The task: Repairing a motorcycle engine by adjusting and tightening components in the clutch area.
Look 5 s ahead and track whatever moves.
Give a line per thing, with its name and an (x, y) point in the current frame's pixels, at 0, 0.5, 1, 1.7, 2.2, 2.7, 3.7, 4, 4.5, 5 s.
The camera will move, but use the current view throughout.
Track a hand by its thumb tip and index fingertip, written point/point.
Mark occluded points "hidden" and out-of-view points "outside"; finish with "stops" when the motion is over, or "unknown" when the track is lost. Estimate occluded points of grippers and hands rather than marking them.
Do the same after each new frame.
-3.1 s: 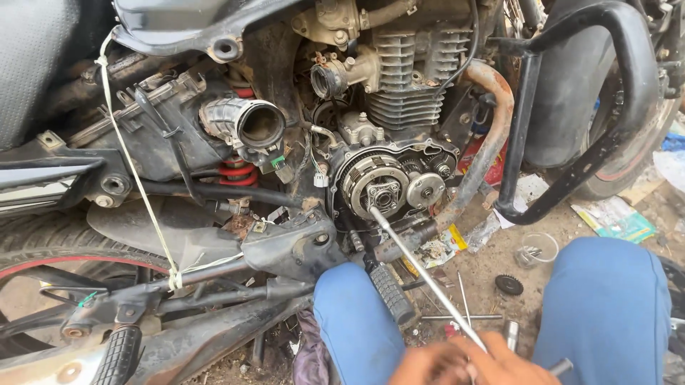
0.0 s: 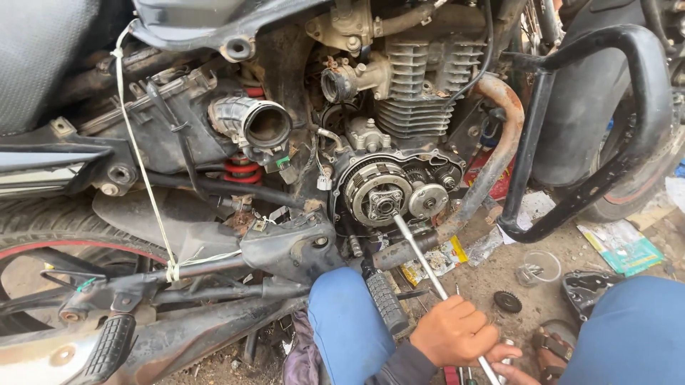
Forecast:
T-handle socket wrench: (447, 303) (450, 309) (449, 306) (410, 272) (437, 275) (410, 271) (416, 280) (427, 272) (438, 293) (446, 294)
small black gear: (507, 302) (507, 302) (507, 302) (507, 302) (507, 302) (507, 302) (499, 285) (495, 278) (490, 294) (490, 301)
left hand: (514, 349)/(471, 341) (485, 343)/(471, 333) (498, 330)/(464, 316) (458, 311)/(428, 300) (482, 301)/(457, 287) (465, 330)/(431, 313) (448, 326)/(440, 319) (479, 323)/(447, 313) (481, 324)/(456, 310) (484, 317)/(460, 307)

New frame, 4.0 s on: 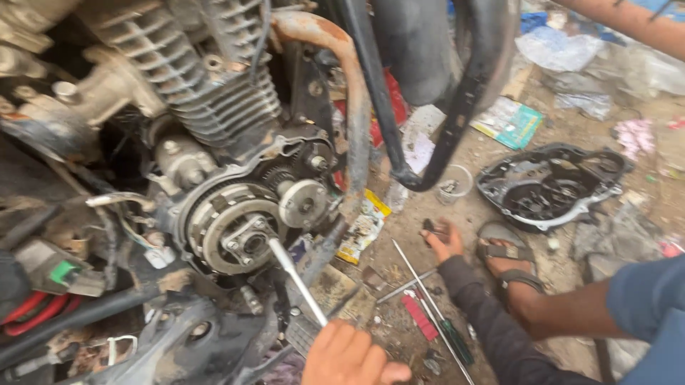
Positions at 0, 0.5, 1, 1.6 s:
T-handle socket wrench: (325, 325) (342, 358) (350, 358) (348, 334)
small black gear: (429, 227) (425, 260) (432, 253) (427, 235)
left hand: (404, 366)/(364, 370) (404, 371)/(370, 371) (404, 363)/(372, 366) (401, 343)/(376, 351)
right hand: (424, 235)/(442, 218) (442, 258)/(420, 246) (440, 252)/(439, 244) (432, 237)/(437, 223)

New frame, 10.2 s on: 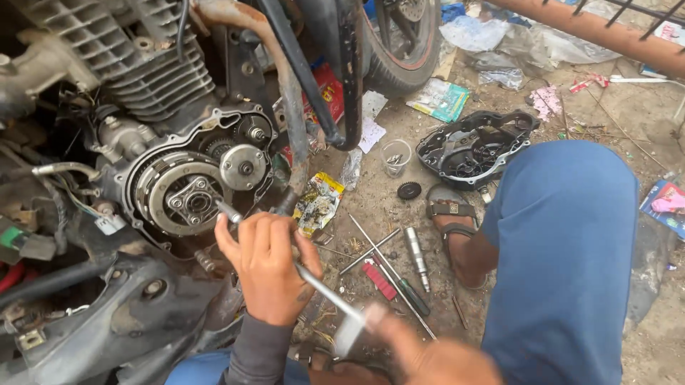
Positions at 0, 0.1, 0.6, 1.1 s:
T-handle socket wrench: (302, 272) (306, 288) (313, 305) (304, 313)
left hand: (297, 234)/(290, 228) (294, 239)/(286, 231) (295, 254)/(288, 245) (350, 293)/(318, 304)

